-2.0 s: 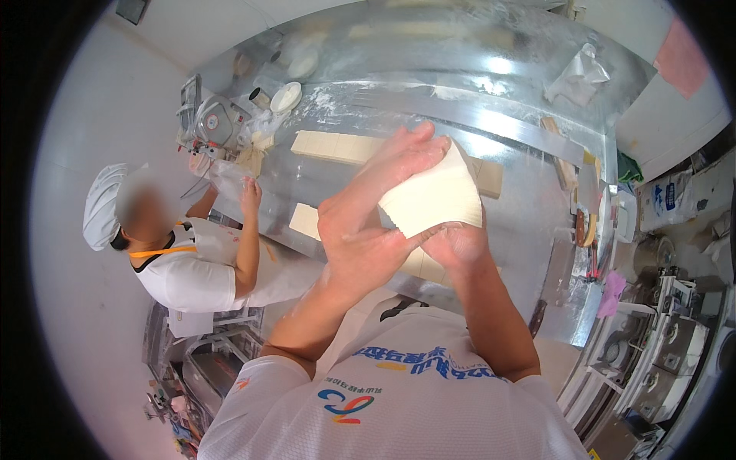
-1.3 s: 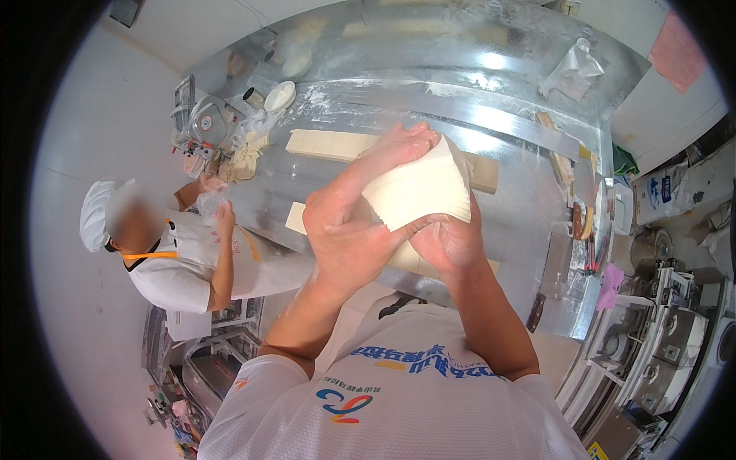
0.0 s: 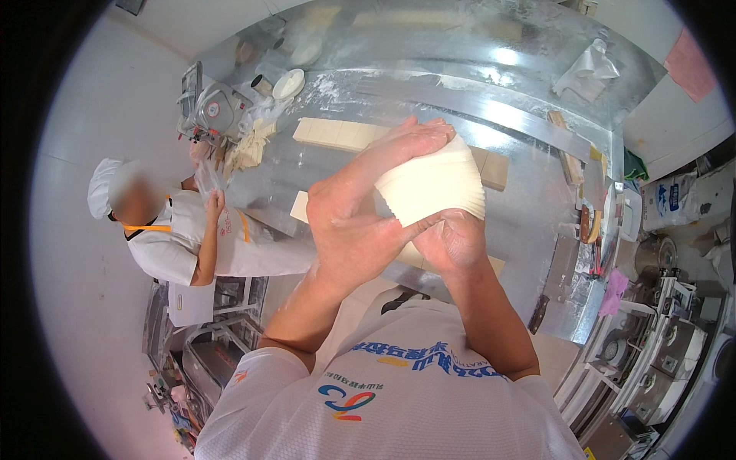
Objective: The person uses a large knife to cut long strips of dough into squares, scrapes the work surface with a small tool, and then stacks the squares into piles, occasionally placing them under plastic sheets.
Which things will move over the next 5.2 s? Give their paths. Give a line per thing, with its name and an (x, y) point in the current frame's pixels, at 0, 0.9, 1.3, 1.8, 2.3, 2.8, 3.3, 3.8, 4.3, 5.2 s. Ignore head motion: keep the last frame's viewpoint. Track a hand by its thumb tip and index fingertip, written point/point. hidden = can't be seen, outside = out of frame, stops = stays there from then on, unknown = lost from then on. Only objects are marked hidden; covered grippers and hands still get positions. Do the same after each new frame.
stack of dough squares: (435, 184) (426, 179) (416, 170) (413, 168) (449, 253) (433, 197) (415, 189) stops
left hand: (456, 201)/(438, 134) (445, 212)/(422, 137) (434, 203)/(409, 133) (423, 192)/(401, 130) (432, 243)/(442, 246) (436, 207)/(427, 203) (410, 195)/(396, 193) (431, 222)/(433, 209) (444, 222)/(445, 218) (454, 215)/(451, 207)
right hand: (445, 193)/(422, 129) (433, 177)/(421, 136) (429, 176)/(419, 131) (441, 162)/(413, 132) (454, 247)/(458, 244) (432, 190)/(434, 186) (421, 182)/(422, 178) (416, 178)/(418, 175) (416, 178)/(418, 173) (491, 147)/(490, 142)

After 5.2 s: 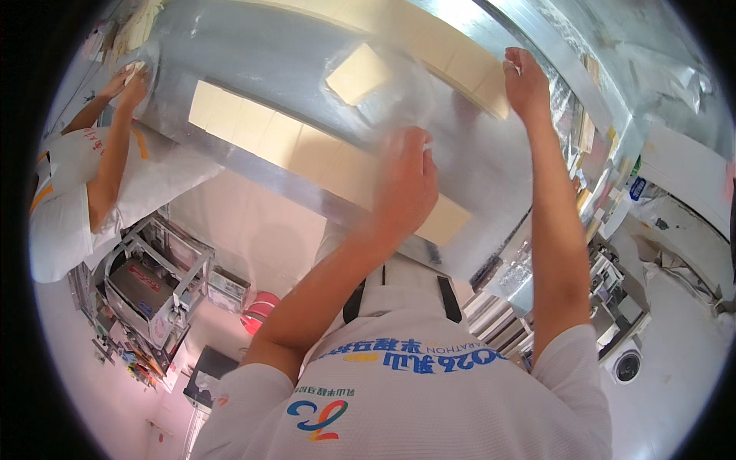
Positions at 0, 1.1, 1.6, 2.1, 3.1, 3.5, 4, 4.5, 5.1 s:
stack of dough squares: (511, 83) (481, 226) (436, 255) (415, 291) (423, 310) (427, 305) (444, 345) (473, 301) (428, 357)
left hand: (430, 150)/(427, 136) (433, 284)/(429, 284) (442, 274)/(435, 264) (416, 291)/(408, 285) (414, 304)/(398, 298) (425, 305)/(397, 297) (365, 350)/(374, 330) (392, 307)/(400, 304) (417, 384)/(427, 340)
right hand: (507, 60)/(507, 51) (490, 225)/(493, 205) (447, 259)/(456, 239) (494, 236)/(477, 226) (461, 249)/(447, 235) (437, 287)/(404, 288) (456, 350)/(442, 322) (480, 305)/(485, 288) (441, 358)/(440, 326)

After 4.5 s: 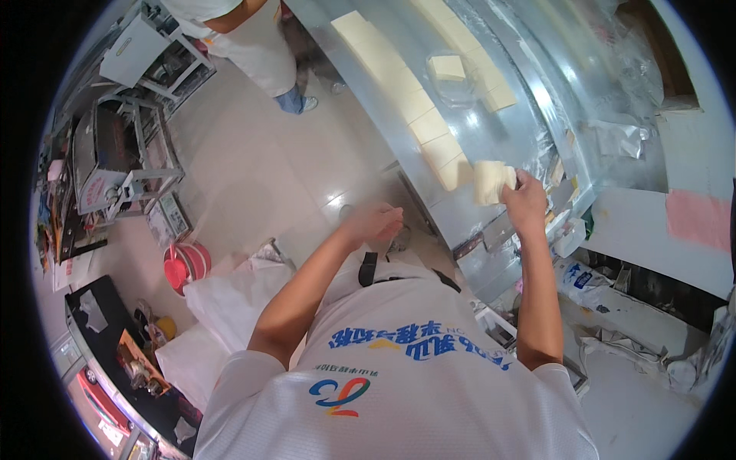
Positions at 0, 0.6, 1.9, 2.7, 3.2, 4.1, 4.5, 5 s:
stack of dough squares: (493, 183) (468, 189) (479, 113) (446, 55) (443, 83) (446, 62) (438, 59) (441, 70)
left hand: (400, 214)/(400, 225) (467, 189)/(471, 174) (473, 127)/(473, 90) (444, 70)/(449, 72) (437, 99)/(442, 84) (428, 66)/(439, 63) (431, 57)/(438, 58) (442, 77)/(441, 72)
right hand: (498, 188)/(501, 182) (479, 193)/(474, 180) (497, 123)/(503, 91) (459, 58)/(480, 18) (453, 84)/(459, 66) (452, 71)/(470, 33) (440, 74)/(464, 30) (451, 76)/(457, 60)

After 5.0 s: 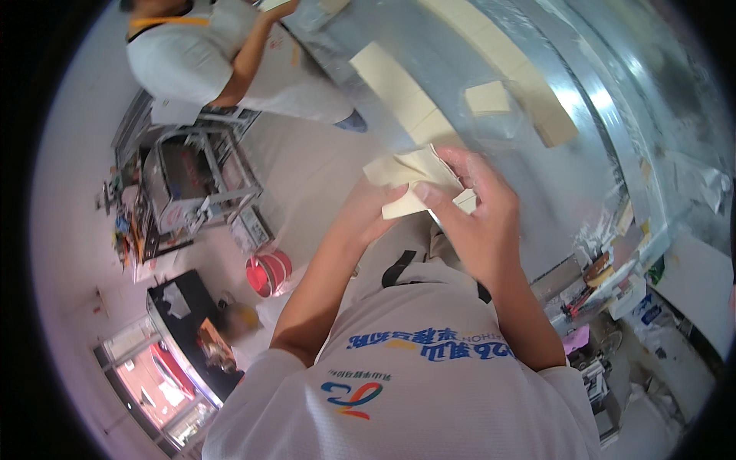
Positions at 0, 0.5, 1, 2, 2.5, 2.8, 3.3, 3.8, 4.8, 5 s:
stack of dough squares: (488, 99) (488, 99) (488, 99) (488, 99) (491, 103) (490, 118) (506, 108) (548, 136) (588, 205) (588, 209)
stack of dough squares: (414, 182) (493, 113) (502, 140) (500, 132) (497, 133) (509, 143) (524, 133) (562, 159) (590, 237) (596, 231)
clear plastic bag: (497, 114) (497, 114) (497, 114) (495, 114) (499, 118) (503, 130) (520, 117) (569, 151) (599, 225) (600, 224)
left hand: (420, 186)/(431, 163) (496, 113)/(493, 107) (500, 140)/(497, 134) (485, 125)/(473, 129) (487, 100)/(476, 93) (478, 109)/(467, 107) (485, 86)/(481, 94) (541, 108)/(538, 114) (594, 233)/(595, 222) (588, 192)/(588, 190)
right hand: (423, 194)/(438, 157) (521, 103)/(508, 105) (514, 126)/(510, 131) (576, 133)/(577, 129) (515, 150)/(512, 157) (531, 163)/(527, 167) (556, 142)/(553, 145) (608, 180)/(607, 175) (612, 241)/(608, 233) (619, 238)/(619, 230)

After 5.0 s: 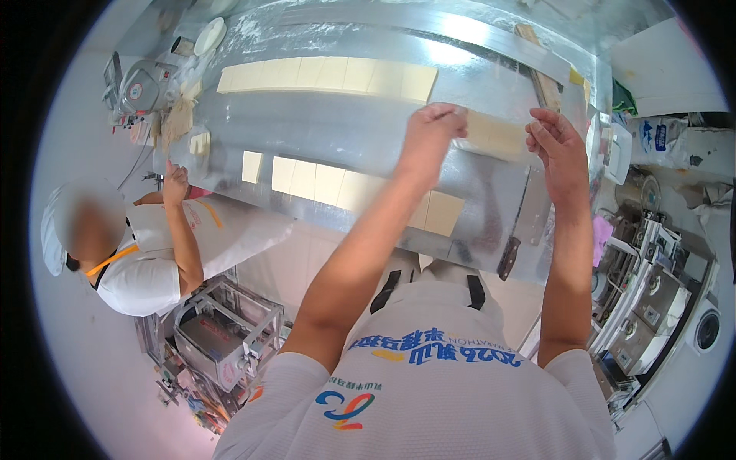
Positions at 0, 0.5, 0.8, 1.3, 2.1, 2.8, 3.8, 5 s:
stack of dough squares: (475, 132) (331, 136) (323, 142) (337, 142) stops
stack of dough squares: (507, 140) (359, 138) (348, 142) (364, 144) stops
clear plastic bag: (492, 136) (341, 135) (329, 142) (345, 144) (342, 137) (355, 139) (353, 142) (345, 142)
left hand: (462, 119)/(466, 114) (315, 115)/(317, 109) (307, 131)/(301, 126) (318, 141)/(312, 138) (325, 116)/(326, 129) (334, 113)/(323, 129) (327, 158)/(314, 148) (347, 209)/(346, 208)
right hand: (534, 124)/(530, 115) (397, 137)/(398, 128) (385, 138)/(401, 125) (398, 143)/(405, 138) (371, 124)/(385, 128) (388, 117)/(409, 127) (397, 167)/(409, 152) (421, 75)/(421, 66)

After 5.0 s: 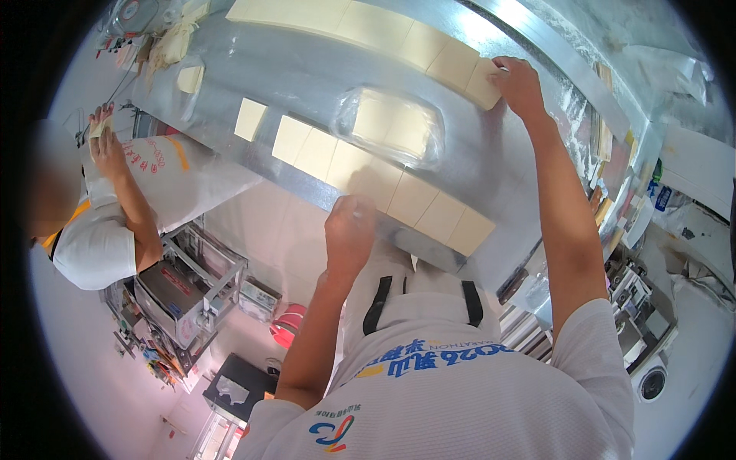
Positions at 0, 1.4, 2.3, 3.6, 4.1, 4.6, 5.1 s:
stack of dough squares: (486, 84) (541, 230) (476, 210) (425, 384) (396, 404) (391, 403) (390, 408)
left hand: (369, 206)/(367, 203) (502, 174)/(541, 197) (485, 210)/(475, 185) (424, 349)/(410, 237) (400, 360)/(382, 281) (360, 332)/(395, 260) (349, 340)/(385, 279)
right hand: (493, 74)/(494, 63) (552, 226)/(556, 205) (551, 229)/(542, 221) (451, 424)/outside (415, 443)/outside (399, 438)/outside (397, 434)/outside

